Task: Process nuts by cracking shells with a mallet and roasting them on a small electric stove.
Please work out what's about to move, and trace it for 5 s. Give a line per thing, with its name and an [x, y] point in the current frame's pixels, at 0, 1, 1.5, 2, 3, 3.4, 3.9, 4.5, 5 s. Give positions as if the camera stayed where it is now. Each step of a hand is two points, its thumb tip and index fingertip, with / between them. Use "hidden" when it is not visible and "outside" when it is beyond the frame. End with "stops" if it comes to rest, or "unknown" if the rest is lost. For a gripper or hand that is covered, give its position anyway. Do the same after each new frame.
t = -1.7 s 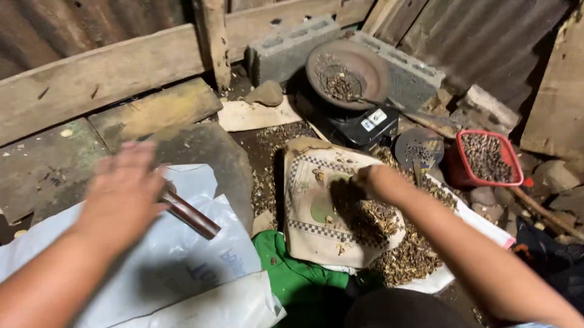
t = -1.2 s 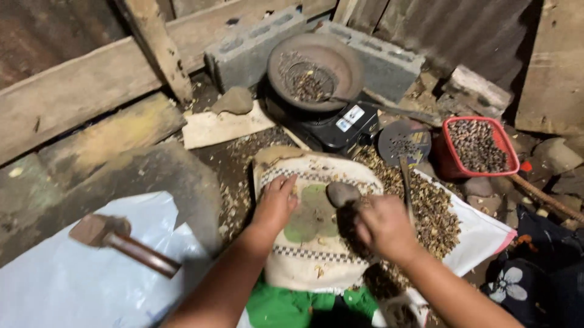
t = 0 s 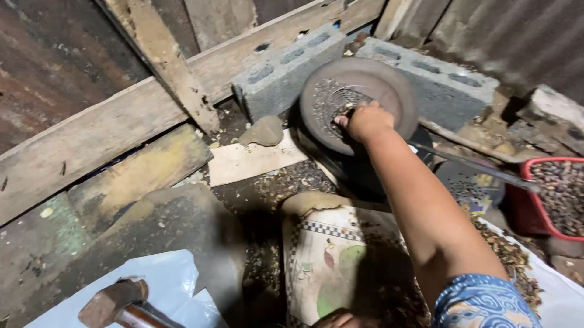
round grey pounding stone: [391, 261] [391, 261] [394, 259] [387, 277] [367, 232] [385, 226] [372, 227] [368, 270] [371, 272]
handful of nuts: [348, 113] [322, 278] hidden hidden hidden hidden hidden hidden hidden
left hand: outside/[368, 322] [321, 260]/[327, 262] [345, 293]/[345, 285] [360, 292]/[365, 288] [343, 286]/[338, 274] [351, 286]/[347, 280] [346, 294]/[344, 279] [337, 294]/[334, 281] [351, 283]/[346, 275]
right hand: [339, 119]/[363, 112] [344, 300]/[345, 286] [391, 279]/[387, 255] [390, 300]/[390, 273] [366, 251]/[370, 227] [381, 235]/[391, 221] [376, 243]/[372, 222] [370, 290]/[368, 263] [374, 294]/[376, 267]

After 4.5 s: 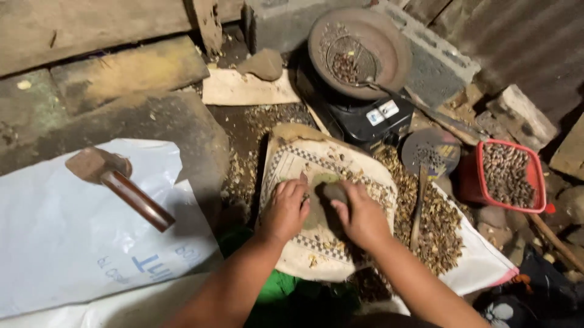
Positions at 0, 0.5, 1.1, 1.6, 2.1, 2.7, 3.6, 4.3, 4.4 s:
round grey pounding stone: [335, 193] [337, 197] [325, 190] [318, 190] [322, 190] [330, 182] [314, 188] [327, 193] [331, 188]
left hand: [306, 202]/[307, 192] [319, 201]/[316, 194] [303, 201]/[304, 192] [300, 197]/[306, 178] [302, 194]/[304, 190] [301, 196]/[308, 188] [299, 195]/[303, 185] [310, 196]/[307, 191] [311, 193]/[307, 185]
right hand: [335, 202]/[338, 182] [338, 206]/[344, 187] [326, 199]/[327, 179] [320, 204]/[320, 183] [325, 201]/[322, 180] [328, 188]/[335, 171] [319, 200]/[316, 178] [331, 205]/[330, 190] [333, 200]/[335, 182]

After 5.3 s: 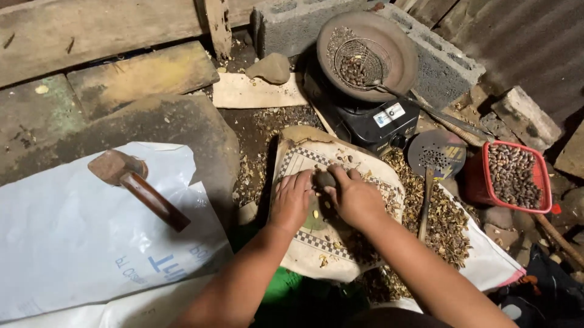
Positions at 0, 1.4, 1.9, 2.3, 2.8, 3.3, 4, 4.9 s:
round grey pounding stone: [326, 180] [331, 225] [368, 191] [357, 176] [384, 215] stops
handful of nuts: hidden [336, 205] [336, 205] [336, 205] [336, 205] [336, 205] [293, 198] [309, 205]
left hand: [310, 193]/[311, 171] [316, 227]/[322, 198] [328, 230]/[328, 221] [330, 220]/[328, 219] [335, 227]/[332, 220] [325, 236]/[323, 234] [293, 183]/[309, 189] [311, 199]/[313, 188]
right hand: [331, 191]/[332, 169] [337, 235]/[329, 214] [364, 192]/[367, 192] [356, 179]/[359, 174] [337, 220]/[337, 229] [349, 202]/[350, 198] [327, 210]/[328, 203] [322, 226]/[321, 215]

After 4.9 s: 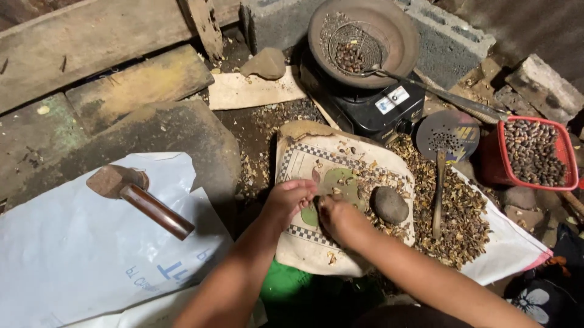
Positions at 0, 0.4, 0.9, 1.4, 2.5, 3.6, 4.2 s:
metal mallet with brown handle: [139, 199] [139, 199] [139, 199] [139, 199] [189, 197] [148, 160] [146, 162]
handful of nuts: [309, 201] [316, 204] [332, 213] [247, 177] hidden hidden hidden
left hand: [311, 194]/[314, 182] [312, 180]/[327, 180] [328, 183]/[364, 167] [256, 161]/[259, 166] [104, 193]/[106, 185] [122, 182]/[116, 177] [97, 200]/[93, 193]
right hand: [326, 220]/[325, 209] [343, 196]/[329, 179] [400, 169]/[391, 161] [361, 151]/[352, 143] [172, 206]/[194, 200] [126, 165]/[153, 159] [125, 169]/[156, 162]

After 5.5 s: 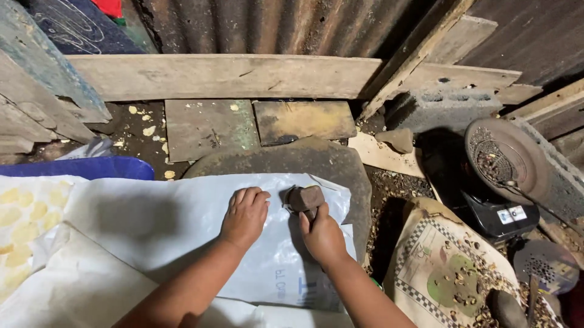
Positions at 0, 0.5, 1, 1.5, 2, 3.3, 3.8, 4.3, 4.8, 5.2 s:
metal mallet with brown handle: [309, 214] [317, 196] [341, 196] [320, 204] [318, 200] [320, 174] [292, 200] [297, 194] [288, 206] [293, 211]
left hand: [268, 203]/[267, 196] [267, 203]/[266, 195] [289, 213]/[289, 208] [272, 215]/[268, 205] [261, 208]/[260, 201] [273, 204]/[270, 196] [254, 215]/[251, 198] [259, 208]/[263, 195] [246, 212]/[248, 202] [242, 208]/[245, 203]
right hand: [302, 216]/[317, 216] [306, 200]/[322, 197] [327, 201]/[342, 204] [310, 207]/[326, 204] [309, 205]/[326, 202] [311, 174]/[326, 177] [285, 206]/[300, 203] [285, 200]/[301, 203] [280, 211]/[296, 207] [281, 217]/[300, 212]

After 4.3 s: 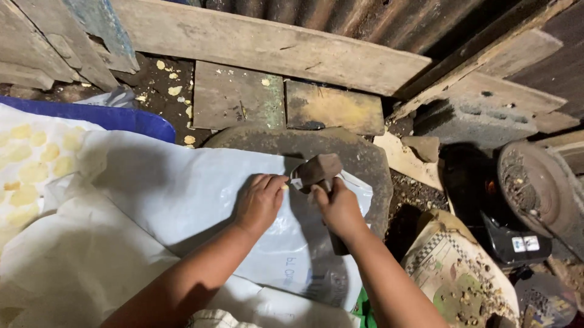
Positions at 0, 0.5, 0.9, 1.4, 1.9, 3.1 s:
metal mallet with brown handle: [324, 185] [311, 195] [315, 201] [318, 172] [335, 151] [291, 198]
left hand: [280, 191]/[287, 179] [266, 192]/[270, 183] [264, 189]/[268, 184] [258, 187]/[261, 183] [278, 172]/[275, 148] [245, 178]/[247, 161]
right hand: [312, 189]/[325, 194] [303, 199]/[318, 197] [303, 205]/[321, 204] [308, 176]/[322, 177] [319, 155]/[335, 158] [285, 203]/[301, 203]

